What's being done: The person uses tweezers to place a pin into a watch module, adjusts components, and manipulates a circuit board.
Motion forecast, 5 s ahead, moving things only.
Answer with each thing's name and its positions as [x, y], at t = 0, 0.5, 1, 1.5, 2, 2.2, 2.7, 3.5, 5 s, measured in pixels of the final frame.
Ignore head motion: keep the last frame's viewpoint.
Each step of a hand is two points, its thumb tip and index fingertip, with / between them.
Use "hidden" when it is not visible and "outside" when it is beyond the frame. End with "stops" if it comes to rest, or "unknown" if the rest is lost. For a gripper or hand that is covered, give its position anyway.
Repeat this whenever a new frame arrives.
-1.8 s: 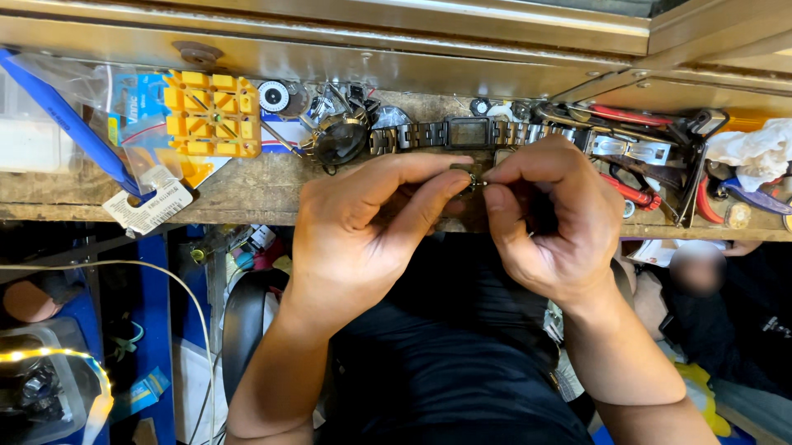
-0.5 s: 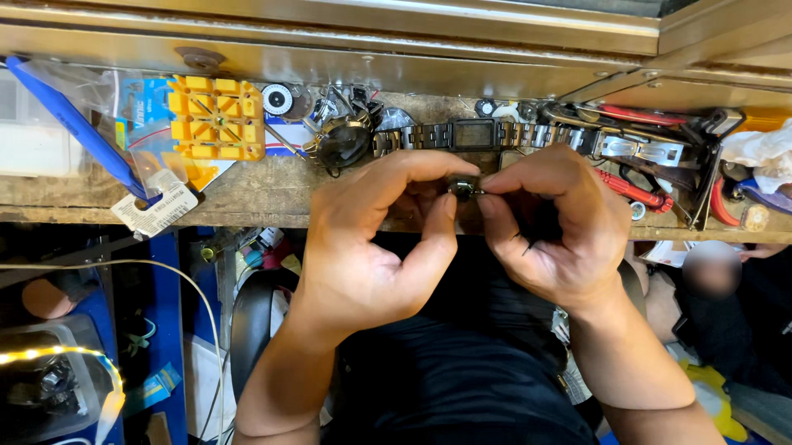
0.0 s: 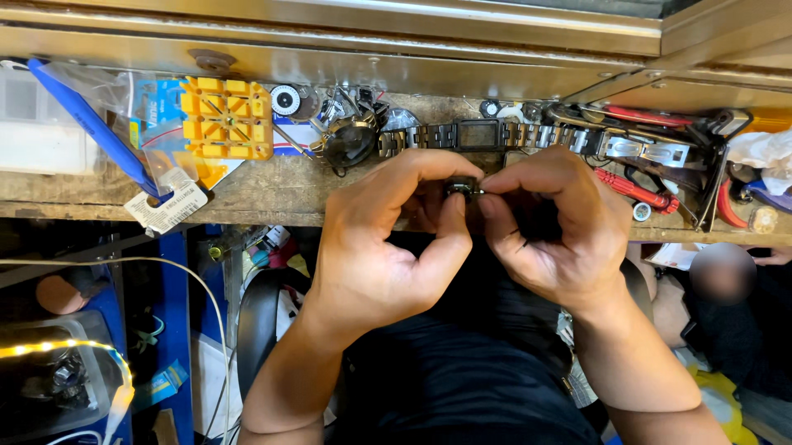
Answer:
small watch movement: [463, 188] [448, 198] [494, 217] [521, 210] [523, 226] [528, 233] [534, 243] [543, 251] [544, 230]
black tweezers: hidden hidden [583, 242] [608, 241] [603, 256] [598, 257] [597, 265] [617, 271] [629, 258]
left hand: [455, 203]/[475, 179] [451, 226]/[453, 179] [488, 238]/[491, 200] [513, 231]/[517, 192] [518, 254]/[521, 207] [523, 260]/[524, 215] [533, 271]/[530, 231] [542, 276]/[542, 238] [538, 258]/[533, 204]
right hand: [486, 200]/[498, 185] [532, 182]/[538, 175] [521, 219]/[524, 210] [543, 218]/[550, 200] [540, 233]/[554, 222] [543, 236]/[555, 230] [544, 242]/[558, 240] [560, 252]/[568, 248] [563, 236]/[574, 224]

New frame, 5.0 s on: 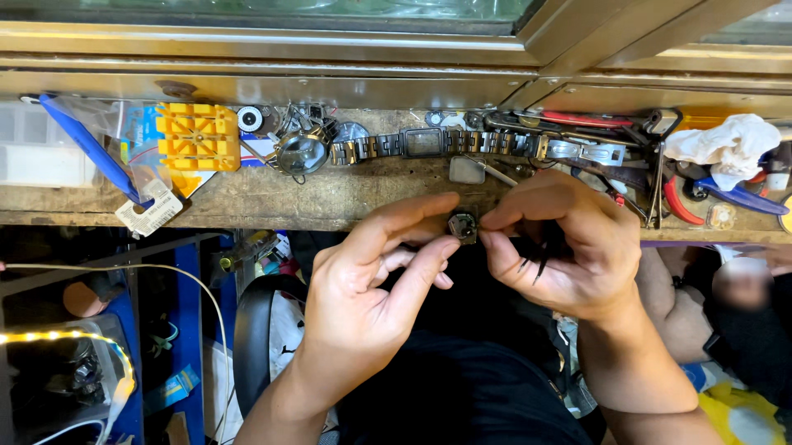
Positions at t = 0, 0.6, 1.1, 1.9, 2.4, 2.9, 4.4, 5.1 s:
small watch movement: [463, 226] [467, 232] [471, 237] [484, 253] [489, 252] [492, 256] [499, 259] [492, 261]
black tweezers: [542, 251] [545, 253] [560, 258] [580, 271] [596, 270] [599, 280] [607, 276] [610, 283]
tiny winding stem pin with crown: hidden [487, 232] [493, 242] [502, 257] [512, 254] [508, 260] [518, 261] hidden
left hand: [453, 251]/[448, 202] [455, 254]/[451, 212] [459, 258]/[455, 219] [468, 271]/[463, 235] [474, 270]/[466, 234] [475, 273]/[471, 240] [486, 279]/[478, 238] [486, 287]/[478, 239]
right hand: [484, 232]/[493, 220] [493, 236]/[497, 223] [494, 243]/[503, 225] [509, 261]/[521, 238] [529, 270]/[530, 236] [518, 262]/[531, 252] [523, 261]/[536, 250] [518, 265]/[524, 254]

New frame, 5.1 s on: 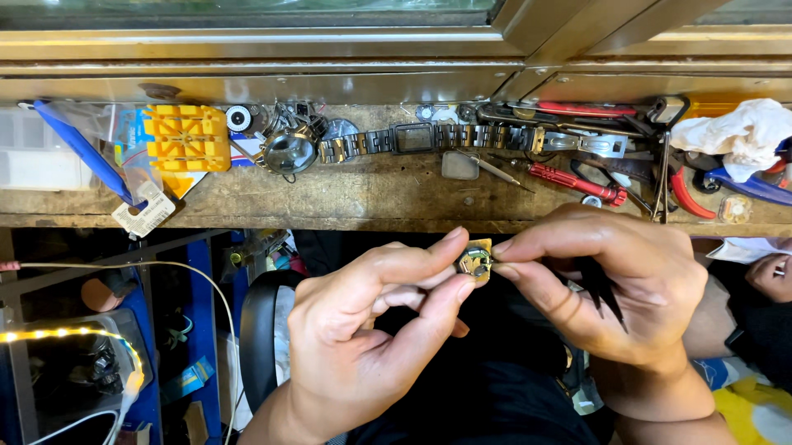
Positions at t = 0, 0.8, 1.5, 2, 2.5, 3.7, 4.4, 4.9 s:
small watch movement: [475, 261] [479, 266] [469, 243] [436, 197] [380, 174] [350, 195] [371, 196] [390, 190]
black tweezers: [599, 284] [606, 292] [574, 254] [562, 206] [490, 191] [460, 217] [435, 228] [442, 222]
rectangular steel watch case back: [459, 166] [459, 166] [459, 166] [459, 166] [459, 166] [459, 166] [459, 166] [383, 198]
left hand: [467, 289]/[457, 239] [471, 296]/[462, 246] [458, 256]/[452, 228] [427, 216]/[428, 176] [378, 194]/[364, 156] [342, 210]/[335, 181] [363, 218]/[355, 178] [378, 226]/[356, 199]
right hand: [504, 265]/[511, 253] [504, 273]/[511, 257] [494, 251]/[509, 239] [511, 189]/[512, 178] [474, 191]/[465, 164] [413, 200]/[401, 171] [402, 219]/[396, 207] [410, 209]/[410, 198]

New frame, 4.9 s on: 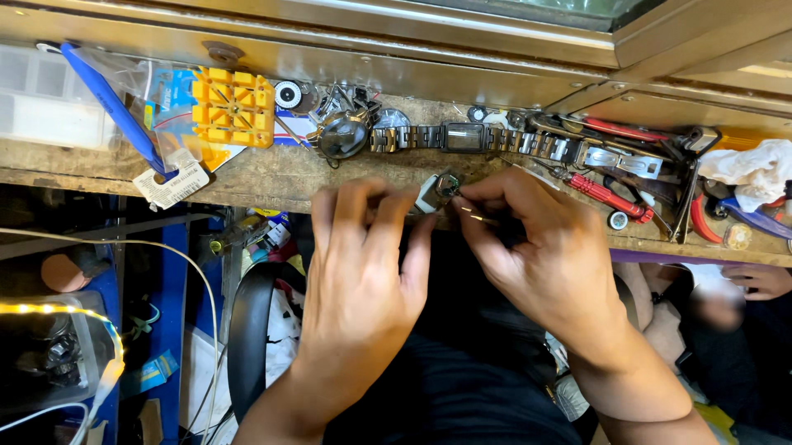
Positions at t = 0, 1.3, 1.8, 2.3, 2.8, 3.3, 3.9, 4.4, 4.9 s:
black tweezers: [497, 224] [522, 223] [540, 298] [576, 311] [480, 240] [453, 161] [473, 159] [484, 158] [488, 153]
rectangular steel watch case back: [429, 195] [440, 197] [447, 197] [447, 197] [447, 197] hidden hidden hidden hidden
left hand: [432, 221]/[418, 192] [450, 220]/[426, 196] [512, 305]/[536, 258] [507, 314]/[519, 290] [456, 247]/[455, 231] [446, 192]/[443, 173] [455, 188]/[446, 172] [458, 187]/[453, 170] [457, 185]/[452, 168]
right hand: [464, 208]/[467, 197] [483, 211]/[476, 188] [535, 309]/[521, 273] [535, 336]/[541, 299] [503, 279]/[509, 227] [461, 203]/[474, 191] [457, 192]/[474, 191] stops

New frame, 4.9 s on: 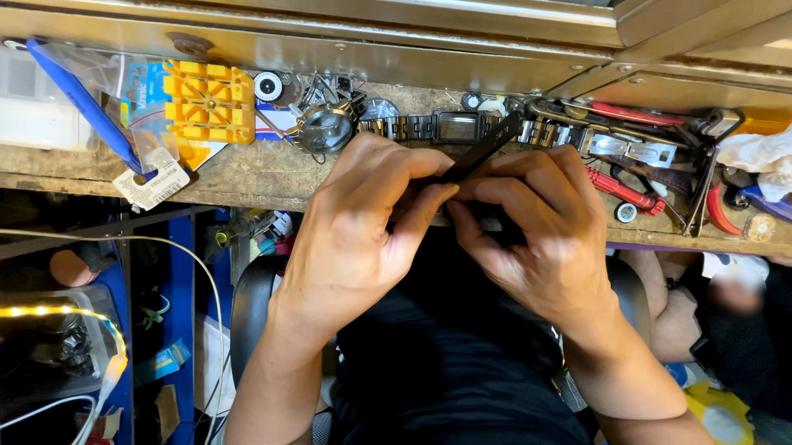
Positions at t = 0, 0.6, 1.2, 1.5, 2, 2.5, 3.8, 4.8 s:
black tweezers: [480, 151] [487, 150] [467, 144] [463, 141] [473, 142] stops

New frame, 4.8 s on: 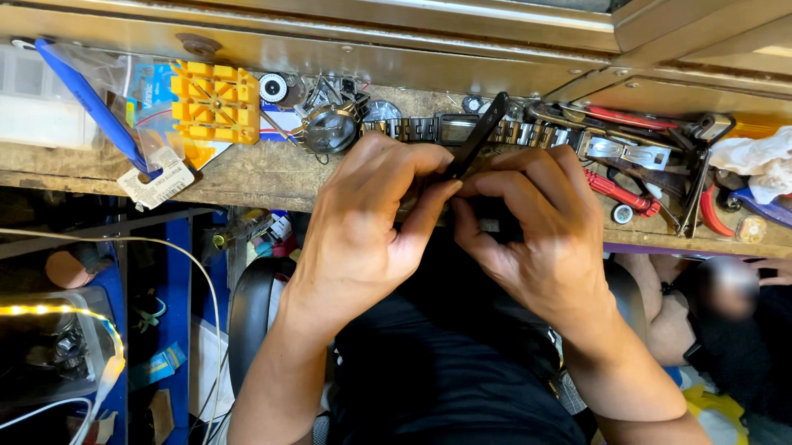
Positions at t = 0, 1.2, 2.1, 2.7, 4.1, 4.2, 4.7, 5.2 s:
black tweezers: [478, 137] [425, 108] [452, 165] [479, 192] stops
tiny winding stem pin with crown: hidden [487, 194] [593, 244] [608, 320] [564, 238] [556, 236] [532, 231] [506, 211]
left hand: [451, 182]/[444, 168] [422, 172]/[411, 153] [400, 181]/[403, 147] [632, 344]/[633, 336] [446, 239]/[439, 191] [442, 230]/[443, 181] [445, 227]/[451, 190] [456, 227]/[461, 191]
right hand: [461, 188]/[472, 189] [493, 198]/[504, 187] [600, 251]/[628, 245] [620, 330]/[639, 317] [584, 243]/[598, 236] [571, 239]/[586, 239] [549, 234]/[557, 238] [524, 218]/[531, 216]

